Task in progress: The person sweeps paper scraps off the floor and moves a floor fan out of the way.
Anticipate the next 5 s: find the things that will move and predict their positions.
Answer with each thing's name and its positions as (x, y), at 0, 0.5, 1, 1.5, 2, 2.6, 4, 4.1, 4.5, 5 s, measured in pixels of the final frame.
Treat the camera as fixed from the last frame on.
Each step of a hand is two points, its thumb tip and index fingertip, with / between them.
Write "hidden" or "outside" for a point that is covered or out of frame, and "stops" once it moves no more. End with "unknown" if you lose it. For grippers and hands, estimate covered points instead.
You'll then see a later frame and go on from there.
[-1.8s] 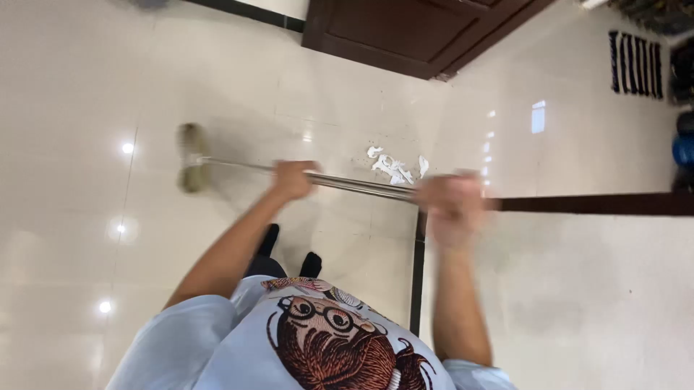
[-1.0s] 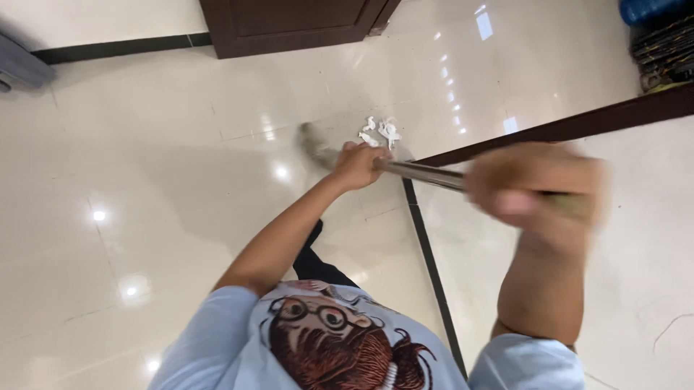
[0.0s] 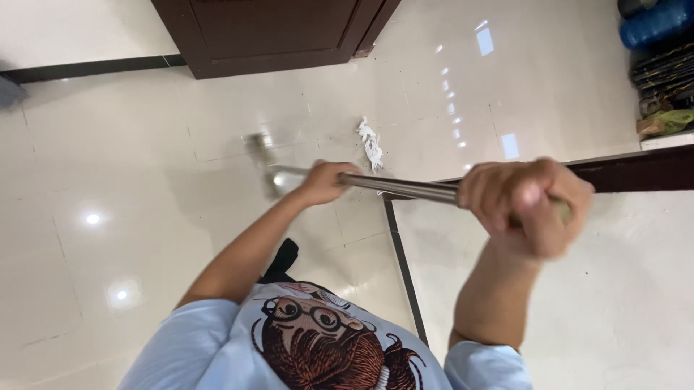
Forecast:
broom with metal handle and olive head: (363, 182) (353, 167) (327, 90) (353, 64) (302, 58) (421, 41) (436, 199) (443, 190) (464, 220) (451, 175)
pile of white paper scraps: (371, 145) (371, 145) (371, 145) (371, 145) (371, 145) (409, 47) (425, 126) stops
left hand: (350, 184)/(360, 173) (342, 172)/(359, 165) (315, 122)/(331, 115) (349, 102)/(370, 91) (286, 93)/(306, 87) (410, 77)/(418, 77) (399, 211)/(416, 215) (409, 193)/(424, 197) (417, 214)/(430, 220) (437, 166)/(428, 164)
right hand: (509, 183)/(507, 206) (424, 142)/(431, 171) (478, 20)/(469, 58) outside/(383, 4) outside/(412, 2) outside (516, 155)/(511, 180) (524, 167)/(519, 194) (647, 243)/(616, 268) (518, 180)/(506, 198)

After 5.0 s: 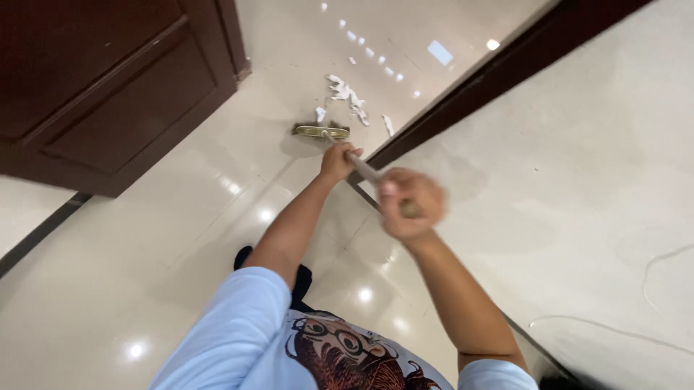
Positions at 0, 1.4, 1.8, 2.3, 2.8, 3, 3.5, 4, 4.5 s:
broom with metal handle and olive head: (362, 169) (159, 195) (184, 159) (125, 114) (132, 115) (133, 110) (177, 134) (184, 197) (232, 277)
dark brown wooden door: (103, 81) (103, 81) (103, 81) (103, 81) outside outside outside outside outside
left hand: (359, 151)/(350, 154) (195, 204)/(192, 200) (220, 169)/(228, 160) (10, 49)/outside outside outside outside (66, 186)/outside outside
right hand: (390, 177)/(392, 197) (155, 135)/(195, 150) (112, 108)/(151, 129) outside outside outside (101, 25)/(118, 36) (147, 53)/(163, 76) (229, 163)/(236, 181)

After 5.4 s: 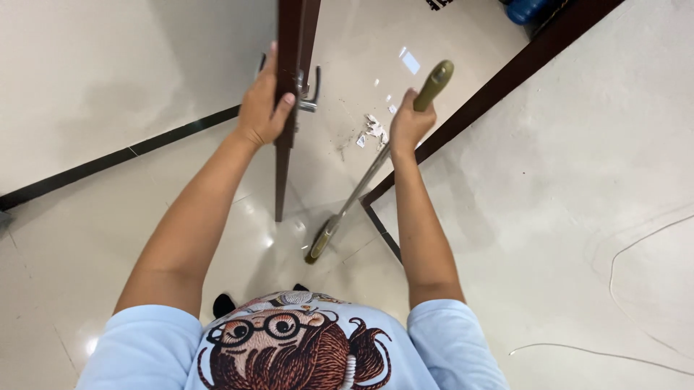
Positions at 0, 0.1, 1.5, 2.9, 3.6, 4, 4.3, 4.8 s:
broom with metal handle and olive head: (367, 179) (379, 186) (410, 193) (362, 184) (165, 179) (169, 168) (154, 128) (140, 164)
dark brown wooden door: (293, 81) (314, 83) (378, 63) (402, 75) stops
left hand: (292, 92)/(272, 47) (307, 101)/(300, 65) (410, 124)/(423, 84) (374, 194)/(380, 150) (180, 193)/(182, 195) (196, 187)/(201, 185) (201, 139)/(207, 137) (155, 190)/(171, 182)
right hand: (413, 89)/(408, 105) (425, 99)/(419, 113) (469, 125)/(462, 137) (397, 104)/(399, 123) (207, 97)/(206, 115) (140, 113)/(147, 128) (82, 106)/(92, 113) (152, 106)/(160, 112)

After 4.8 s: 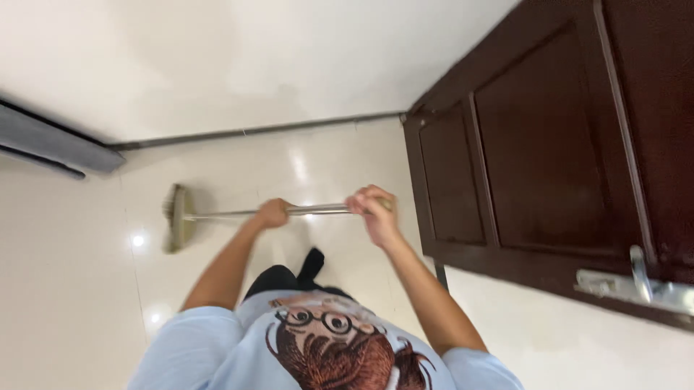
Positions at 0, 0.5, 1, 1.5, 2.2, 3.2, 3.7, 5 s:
broom with metal handle and olive head: (297, 210) (361, 159) (235, 169) (393, 119) (490, 141) (504, 185) (464, 194) (570, 373)
left hand: (284, 214)/(298, 207) (361, 173)/(373, 162) (232, 185)/(232, 186) (385, 145)/(399, 143) (452, 153)/(470, 153) (465, 191)/(472, 189) (423, 193)/(435, 201) (594, 289)/(649, 282)
right hand: (359, 197)/(365, 206) (367, 169)/(393, 180) (283, 139)/(286, 145) (397, 89)/(414, 107) (565, 128)/(575, 148) (603, 203)/(595, 217) (562, 210)/(564, 228) outside

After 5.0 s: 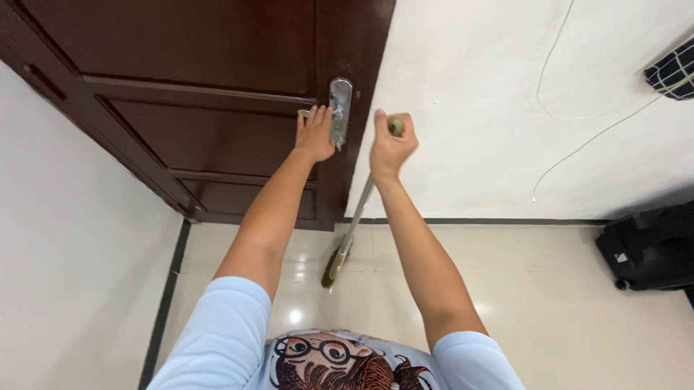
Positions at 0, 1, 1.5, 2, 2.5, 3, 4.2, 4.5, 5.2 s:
broom with metal handle and olive head: (359, 208) (360, 233) (333, 329) (320, 356) (315, 368) (302, 349) (208, 353) (221, 363) (245, 208)
dark brown wooden door: (233, 97) (238, 140) (201, 186) (125, 263) (67, 268) (43, 283) (77, 292) stops
left hand: (331, 143)/(330, 106) (292, 176)/(288, 174) (270, 251)/(230, 260) (115, 384)/outside (85, 379)/(9, 383) outside (250, 323)/(214, 304) (238, 362)/(240, 356) (268, 212)/(271, 205)
right hand: (380, 110)/(383, 127) (353, 119)/(361, 134) (251, 202)/(269, 209) (219, 237)/(238, 244) (178, 257)/(199, 258) (172, 245)/(192, 247) outside/(145, 362) (220, 290)/(231, 297) (214, 202)/(222, 201)

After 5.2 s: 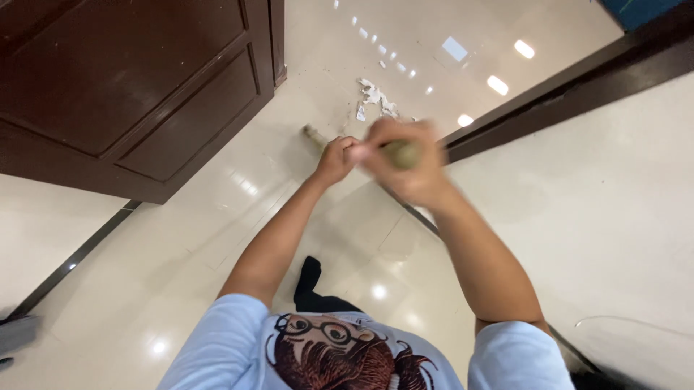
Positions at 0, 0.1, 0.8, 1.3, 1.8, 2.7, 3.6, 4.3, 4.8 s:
broom with metal handle and olive head: (356, 152) (361, 147) (362, 110) (307, 117) (346, 50) outside (408, 92) (345, 202) (415, 184)
left hand: (359, 157)/(367, 153) (352, 155)/(352, 145) (371, 126)/(380, 118) (299, 142)/(309, 137) (343, 93)/(348, 83) (379, 45)/(386, 38) (385, 118)/(390, 114) (318, 213)/(327, 202) (410, 182)/(416, 170)
right hand: (360, 150)/(367, 155) (433, 79)/(442, 99) (346, 122)/(358, 121) (354, 35)/(364, 57) outside outside (467, 23)/(478, 45) (416, 152)/(418, 168) (414, 238)/(429, 238)

